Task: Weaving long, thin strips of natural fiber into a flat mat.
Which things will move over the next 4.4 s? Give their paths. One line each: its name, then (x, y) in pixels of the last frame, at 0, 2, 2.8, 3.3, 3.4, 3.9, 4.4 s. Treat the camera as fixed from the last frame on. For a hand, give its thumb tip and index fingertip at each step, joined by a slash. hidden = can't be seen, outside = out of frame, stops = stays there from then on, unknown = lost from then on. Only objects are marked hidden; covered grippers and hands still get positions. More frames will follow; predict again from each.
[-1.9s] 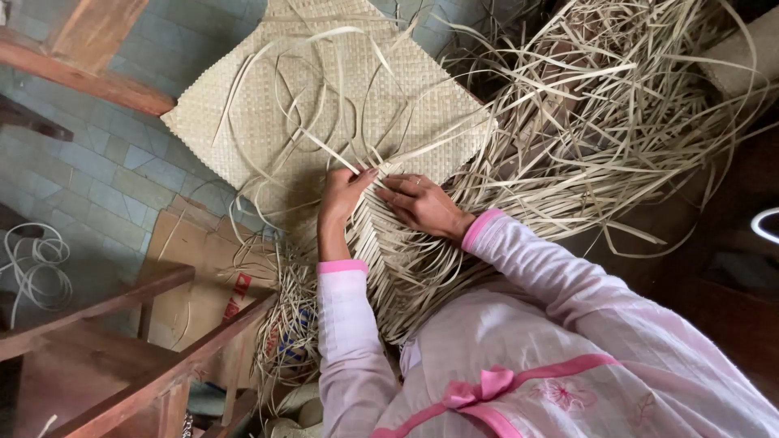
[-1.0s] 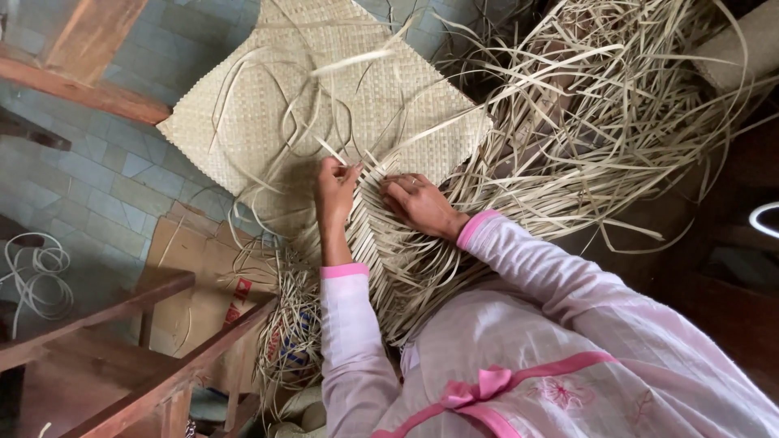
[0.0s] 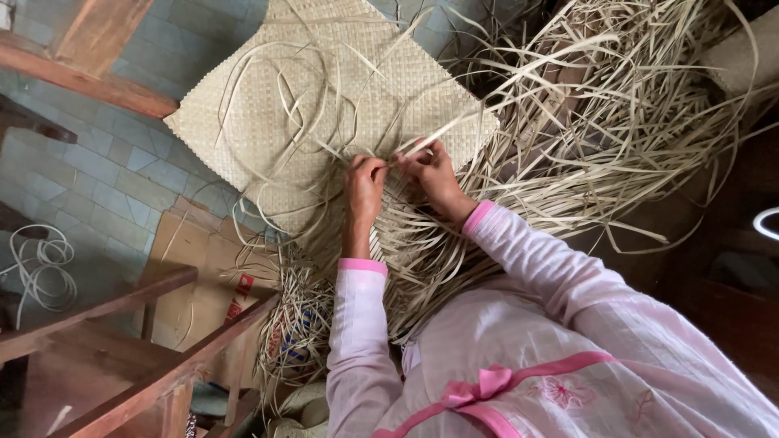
long pale fiber strip: (448, 127) (612, 125) (545, 181) stops
right hand: (399, 158)/(414, 146) (724, 85)/(714, 88) (402, 187)/(398, 179) (407, 190)/(397, 181) (407, 190)/(399, 181) (410, 144)/(413, 142) (404, 139)/(408, 136)

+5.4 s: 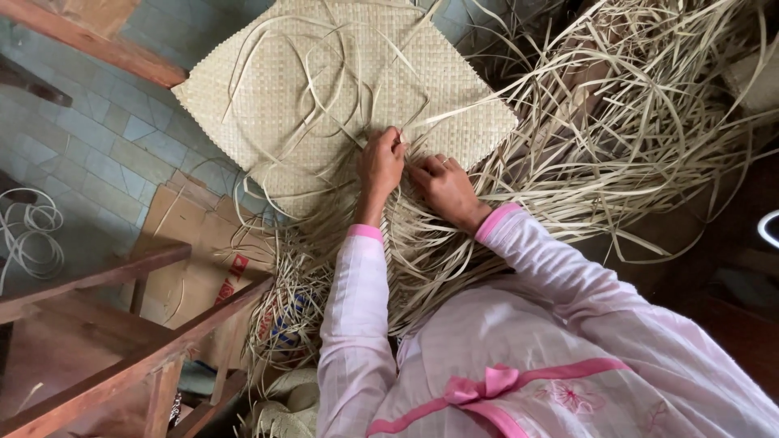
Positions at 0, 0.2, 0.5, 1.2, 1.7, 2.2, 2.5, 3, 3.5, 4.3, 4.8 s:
partly woven fiber mat with loose ends: (399, 224) (399, 225) (399, 223) (399, 224) (399, 222) (399, 224) (397, 223) (393, 226) (391, 228) (414, 232) (392, 225)
long pale fiber strip: (469, 107) (468, 107) (468, 107) (471, 110) (469, 108) (470, 108) (471, 106) (385, 119) (290, 61) (495, 85) (358, 50)
left hand: (405, 146)/(400, 141) (405, 145)/(400, 140) (404, 145)/(401, 140) (408, 145)/(406, 140) (408, 144)/(401, 143) (408, 144)/(401, 144) (407, 144)/(401, 144) (367, 81)/(364, 86) outside (467, 88)/(473, 94) outside/(49, 65)
right hand: (414, 177)/(407, 171) (417, 179)/(410, 170) (413, 164)/(407, 156) (419, 176)/(407, 160) (423, 176)/(412, 158) (422, 175)/(411, 156) (423, 174)/(412, 156) (424, 183)/(408, 153) (423, 183)/(406, 153) (424, 186)/(420, 181) (416, 190)/(407, 150)

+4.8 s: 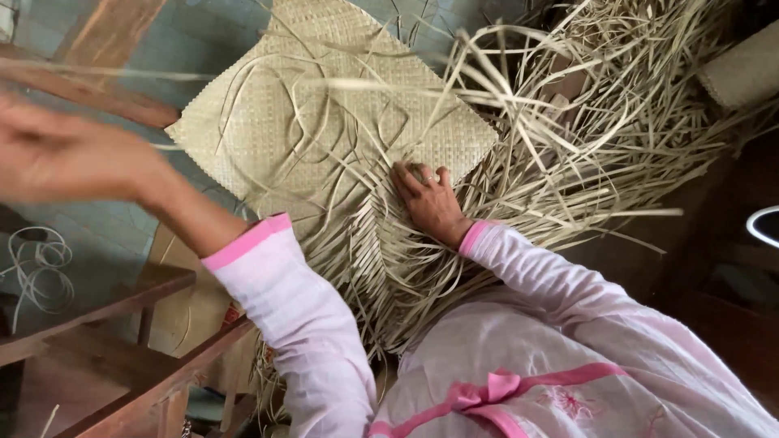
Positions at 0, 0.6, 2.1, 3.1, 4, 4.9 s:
partly woven fiber mat with loose ends: (382, 241) (415, 253) (377, 237) stops
long pale fiber strip: (329, 83) (472, 56) (244, 177) (118, 124) (354, 117) (362, 114)
left hand: outside/(41, 121) (473, 75)/(457, 91) outside outside (344, 146)/(343, 137) (370, 87)/(366, 61)
right hand: (403, 205)/(391, 168) (401, 211)/(394, 183) (407, 201)/(388, 168) (398, 188)/(389, 171) (401, 186)/(388, 166) (401, 193)/(389, 165)

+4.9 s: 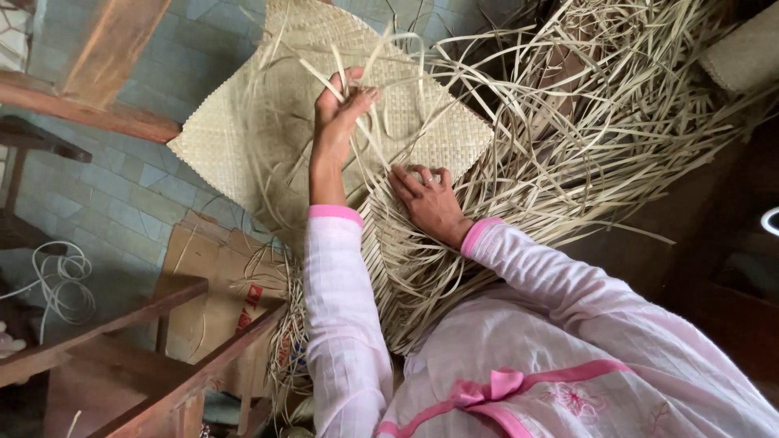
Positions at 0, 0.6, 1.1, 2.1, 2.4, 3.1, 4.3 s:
partly woven fiber mat with loose ends: (385, 243) (382, 241) (399, 249) (386, 239) (385, 235) (389, 240) (385, 251)
long pale fiber strip: (360, 124) (347, 109) (372, 125) hidden hidden hidden hidden
bunch of pale fiber strips: hidden hidden hidden (360, 109) (352, 111) (414, 96) (347, 59)
left hand: (367, 98)/(362, 71) (322, 118)/(260, 84) (395, 192)/(401, 179) (361, 149)/(347, 150) (377, 146)/(360, 138) (387, 179)/(378, 156) (245, 147)/(248, 146)
right hand: (403, 200)/(390, 172) (406, 196)/(390, 167) (412, 204)/(400, 186) (379, 117)/(389, 116) (369, 120)/(377, 127) outside outside

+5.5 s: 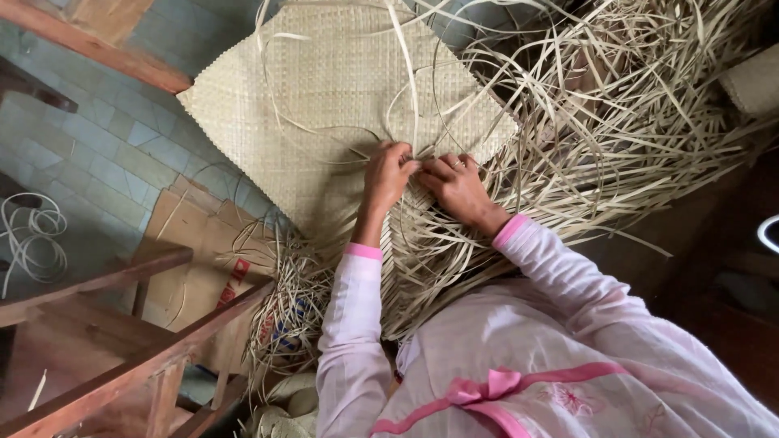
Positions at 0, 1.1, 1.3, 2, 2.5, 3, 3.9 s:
bunch of pale fiber strips: (410, 79) (378, 78) (379, 78) (355, 86) (360, 96) hidden hidden
left hand: (416, 166)/(411, 156) (412, 155)/(406, 154) (407, 154)/(406, 153) outside (414, 119)/(442, 99) unknown
right hand: (422, 179)/(421, 178) (422, 180)/(413, 165) (423, 181)/(414, 165) (418, 184)/(416, 171) (429, 194)/(424, 189) (428, 194)/(419, 179) (430, 182)/(420, 167)

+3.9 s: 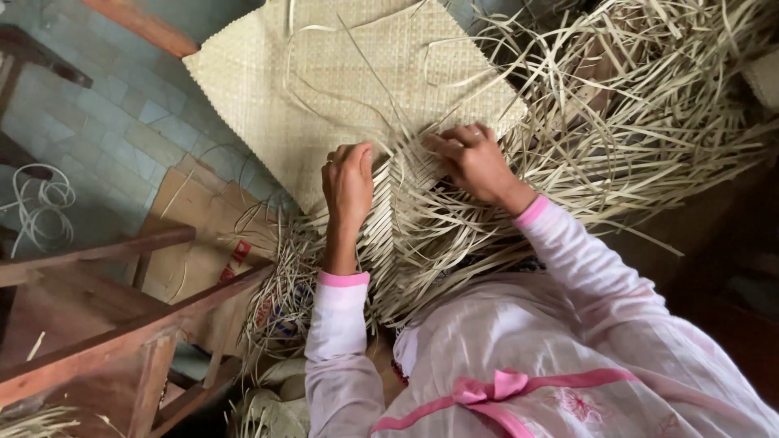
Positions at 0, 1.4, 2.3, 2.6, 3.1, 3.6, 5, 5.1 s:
partly woven fiber mat with loose ends: (394, 207) (404, 228) stops
bundle of long fiber strips: hidden hidden hidden hidden (536, 254) (544, 279) (494, 237) (507, 221)
left hand: (375, 155)/(375, 148) (449, 310)/(466, 300) (495, 272)/(488, 272) (491, 264)/(489, 267) (478, 264)/(485, 260) (500, 310)/(497, 301) (438, 339)/(445, 335) (422, 350)/(428, 345)
right hand: (439, 160)/(429, 144) (533, 292)/(529, 294) (562, 264)/(555, 257) (562, 262)/(559, 257) (551, 301)/(536, 299) (624, 215)/(611, 235) (563, 184)/(551, 178) (657, 83)/(654, 76)

